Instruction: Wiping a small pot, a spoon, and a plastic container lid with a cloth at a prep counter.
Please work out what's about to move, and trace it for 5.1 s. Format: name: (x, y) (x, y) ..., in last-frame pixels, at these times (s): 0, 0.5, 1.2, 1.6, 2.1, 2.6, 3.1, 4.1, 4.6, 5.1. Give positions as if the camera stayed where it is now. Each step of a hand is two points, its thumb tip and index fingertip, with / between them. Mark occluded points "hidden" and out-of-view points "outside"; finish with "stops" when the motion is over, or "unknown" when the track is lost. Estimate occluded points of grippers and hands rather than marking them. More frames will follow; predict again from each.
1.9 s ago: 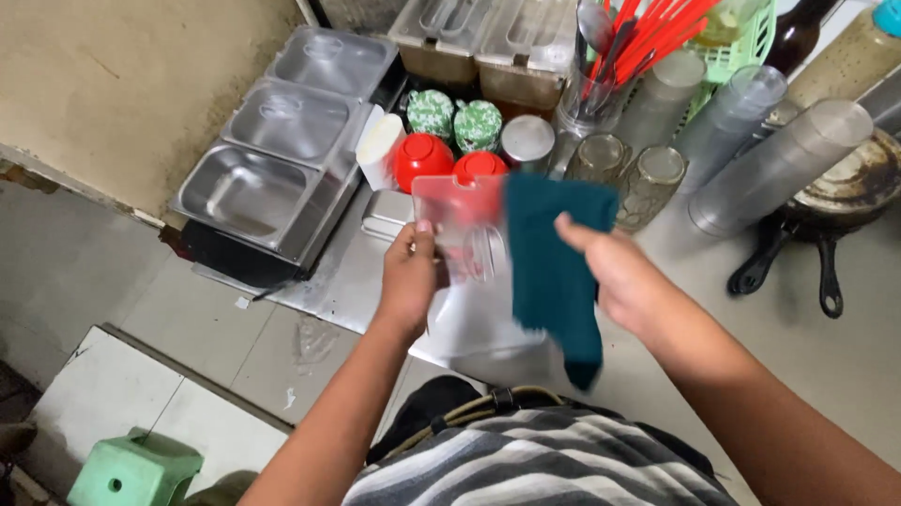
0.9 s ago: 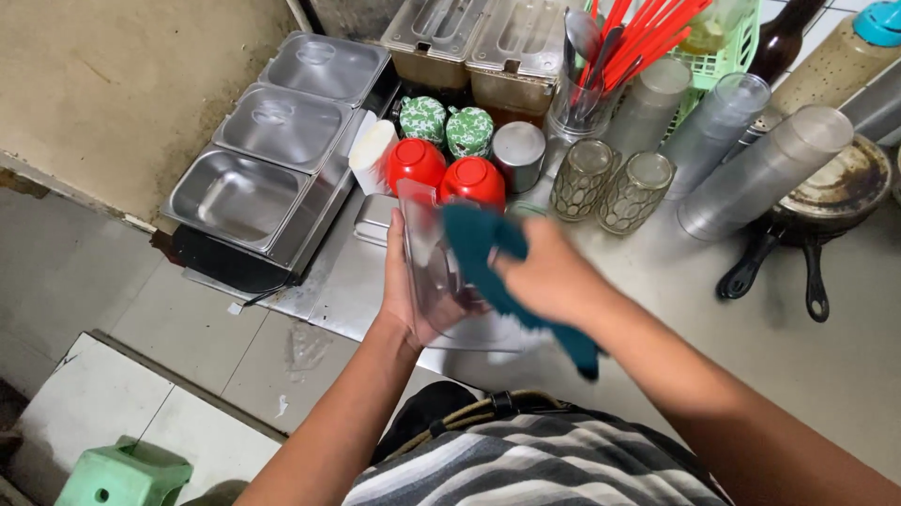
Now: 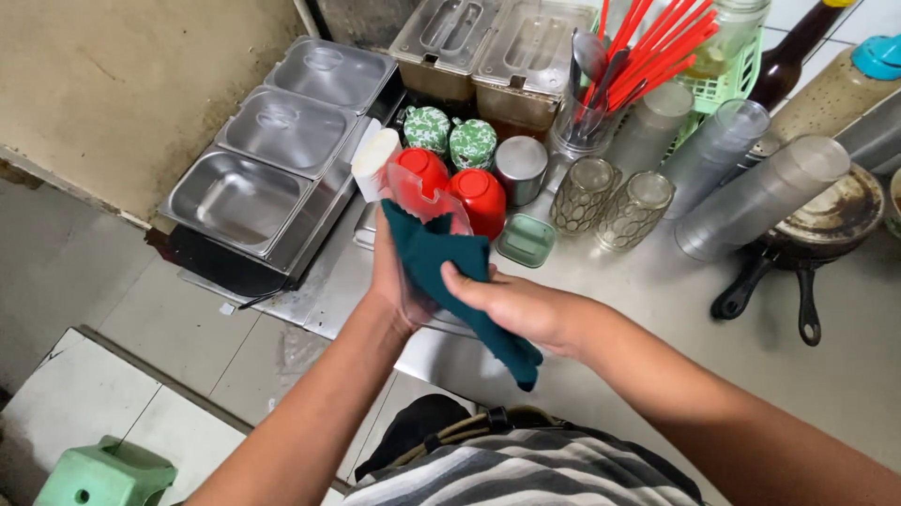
dark teal cloth: (453, 278) (477, 263) (481, 256) (477, 256) (445, 243) (459, 249) (426, 240) (376, 251) (360, 253) (371, 237)
clear plastic container lid: (436, 250) (463, 277) (473, 291) (474, 309) (446, 308) (425, 305) (413, 284) (383, 262) (363, 237) (382, 229)
left hand: (376, 185)/(449, 189) (417, 213)/(475, 224) (420, 219)/(495, 232) (416, 239)/(488, 253) (386, 245)/(475, 253) (350, 249)/(446, 246) (356, 224)/(437, 226) (323, 194)/(408, 195) (318, 183)/(395, 193) (346, 174)/(431, 194)
right hand: (448, 268)/(447, 281) (455, 247)/(445, 255) (452, 224)/(432, 264) (438, 237)/(429, 262) (392, 247)/(422, 266) (415, 267)/(458, 239) (382, 241)/(385, 236) (351, 275)/(376, 229) (340, 288)/(353, 264) (351, 276)/(366, 266)

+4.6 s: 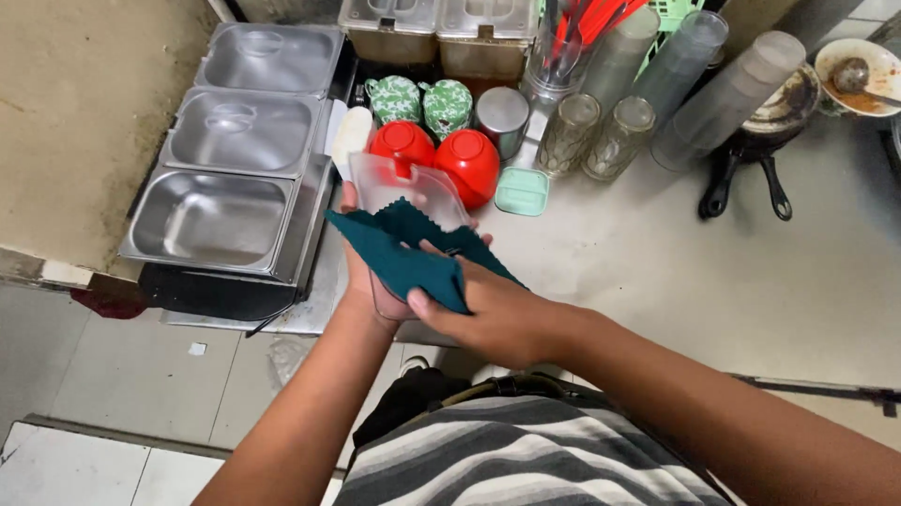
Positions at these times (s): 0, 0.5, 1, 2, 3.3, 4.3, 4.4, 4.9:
dark teal cloth: (415, 253) (417, 233) (465, 240) (509, 190) (460, 187) (511, 229) (532, 215) (552, 203)
clear plastic container lid: (411, 236) (416, 223) (447, 250) (553, 271) (455, 257) (498, 263) (530, 270) (567, 269)
left hand: (346, 190)/(433, 180) (366, 173)/(456, 172) (386, 187)/(450, 193) (487, 195)/(536, 192) (420, 165)/(468, 171) (457, 178)/(508, 187) (487, 189)/(535, 203) (524, 187)/(579, 221)
right hand: (417, 295)/(402, 268) (419, 279)/(412, 266) (462, 283)/(451, 229) (508, 208)/(489, 251) (448, 201)/(440, 212) (503, 204)/(461, 226) (518, 189)/(472, 231) (540, 186)/(498, 234)

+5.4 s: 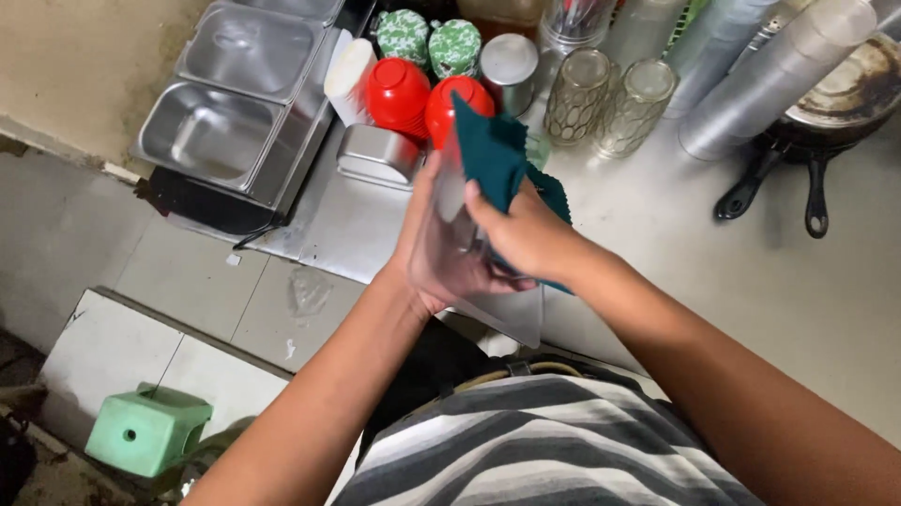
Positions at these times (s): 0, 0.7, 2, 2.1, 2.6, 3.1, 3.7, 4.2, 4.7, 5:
dark teal cloth: (507, 176) (415, 215) (398, 241) (450, 208) (416, 194) (402, 189) (464, 193) (464, 191) (465, 207) (513, 215)
clear plastic container lid: (476, 246) (431, 227) (416, 257) (405, 230) (447, 241) (419, 231) (437, 217) (445, 227) (448, 242) (457, 249)
left hand: (439, 156)/(518, 195) (366, 183)/(439, 185) (317, 216)/(401, 225) (317, 211)/(383, 214) (348, 207)/(371, 226) (310, 195)/(348, 216) (330, 216)/(359, 230) (339, 198)/(362, 220) (351, 189)/(370, 216) (373, 180)/(383, 208)
right hand: (473, 184)/(478, 186) (387, 260)/(397, 241) (383, 286)/(411, 280) (417, 214)/(457, 193) (376, 216)/(404, 199) (377, 226)/(390, 185) (425, 206)/(455, 183) (425, 207)/(453, 172) (424, 239)/(454, 185) (488, 244)/(511, 208)

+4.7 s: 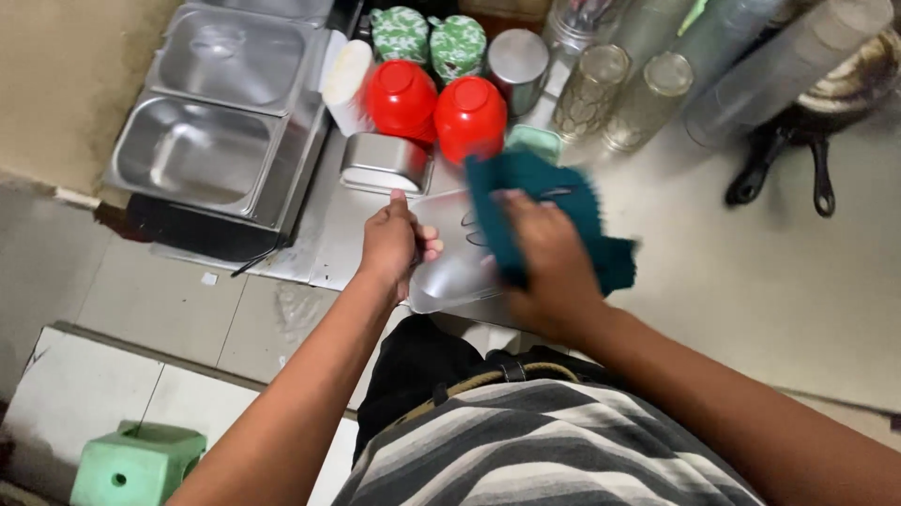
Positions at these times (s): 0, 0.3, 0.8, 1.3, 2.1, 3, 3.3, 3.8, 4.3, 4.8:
dark teal cloth: (549, 214) (581, 216) (594, 271) (681, 243) (577, 219) (336, 150) (297, 121) (278, 113) (394, 137) (491, 157)
clear plastic container lid: (486, 242) (495, 249) (523, 240) (501, 230) (494, 235) (494, 235) (494, 235) (494, 235) (494, 235) hidden
clear plastic container lid: (228, 59) (228, 59) (228, 59) (228, 59) (228, 59) (228, 59) (228, 59) (225, 44) (252, 90) (481, 191)
left hand: (395, 192)/(415, 221) (416, 181)/(429, 212) (478, 214)/(448, 204) (483, 267)/(479, 204) (460, 269)/(454, 211) (201, 115)/(201, 121) (180, 35)/(141, 39) (140, 11)/(154, 35) (146, 32)/(210, 82) (408, 139)/(458, 173)
right hand: (503, 250)/(534, 189) (555, 248)/(577, 208) (599, 235)/(596, 242) (697, 192)/(703, 212) (573, 165)/(557, 178) (299, 93)/(306, 89) (270, 57)/(286, 70) (271, 46)/(275, 61) (356, 69)/(386, 96) (446, 174)/(463, 147)

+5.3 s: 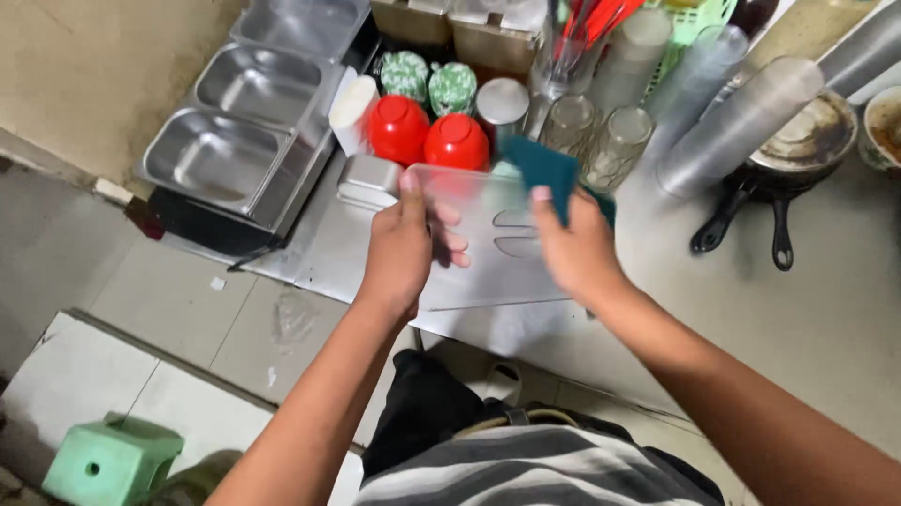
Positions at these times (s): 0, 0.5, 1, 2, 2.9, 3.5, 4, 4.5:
dark teal cloth: (549, 180) (543, 190) (505, 203) (545, 174) (518, 192) (557, 194) (480, 221) (530, 228)
clear plastic container lid: (500, 239) (480, 225) (473, 231) (484, 227) (477, 202) (468, 206) (498, 229) (497, 236)
left hand: (406, 176)/(449, 220) (398, 181)/(446, 212) (389, 188)/(440, 219) (392, 174)/(438, 212) (385, 194)/(427, 204) (383, 201)/(430, 211) (375, 187)/(425, 181) (456, 188)/(445, 247)
right hand: (528, 181)/(531, 170) (543, 209)/(541, 224) (486, 205)/(501, 210) (511, 184)/(535, 208) (462, 233)/(480, 181) (534, 223)/(538, 188) (439, 265)/(432, 221) (473, 155)/(490, 194)

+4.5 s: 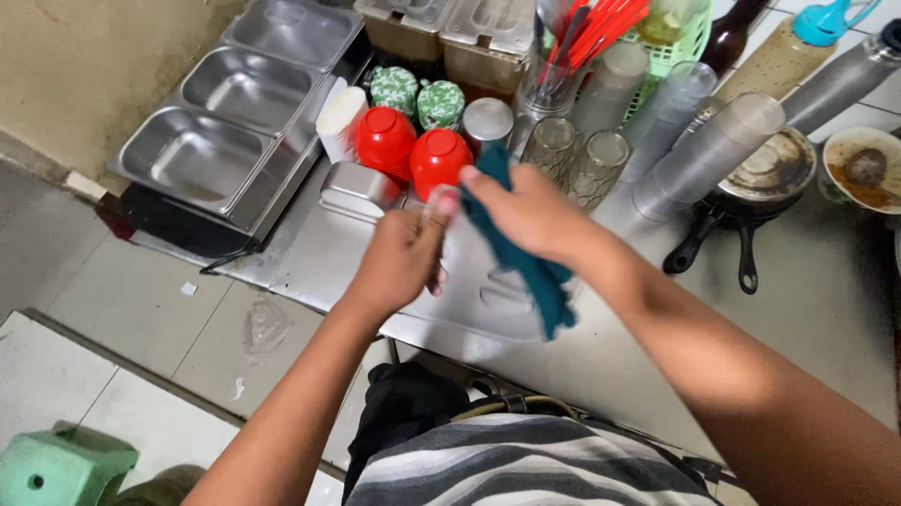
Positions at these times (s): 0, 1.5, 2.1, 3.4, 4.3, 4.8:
dark teal cloth: (518, 246) (456, 244) (520, 202) (528, 204) (468, 169) (454, 175)
clear plastic container lid: (486, 253) (472, 193) (481, 240) (472, 255) (419, 237) (406, 231)
left hand: (451, 204)/(436, 259) (392, 189)/(426, 172) (406, 190)/(456, 186) (401, 183)/(463, 198) (364, 213)/(399, 183) (368, 231)/(398, 190)
right hand: (468, 174)/(482, 213) (435, 294)/(441, 238) (483, 224)/(490, 185) (483, 225)/(510, 170) (447, 166)/(455, 146) (438, 166)/(451, 142)

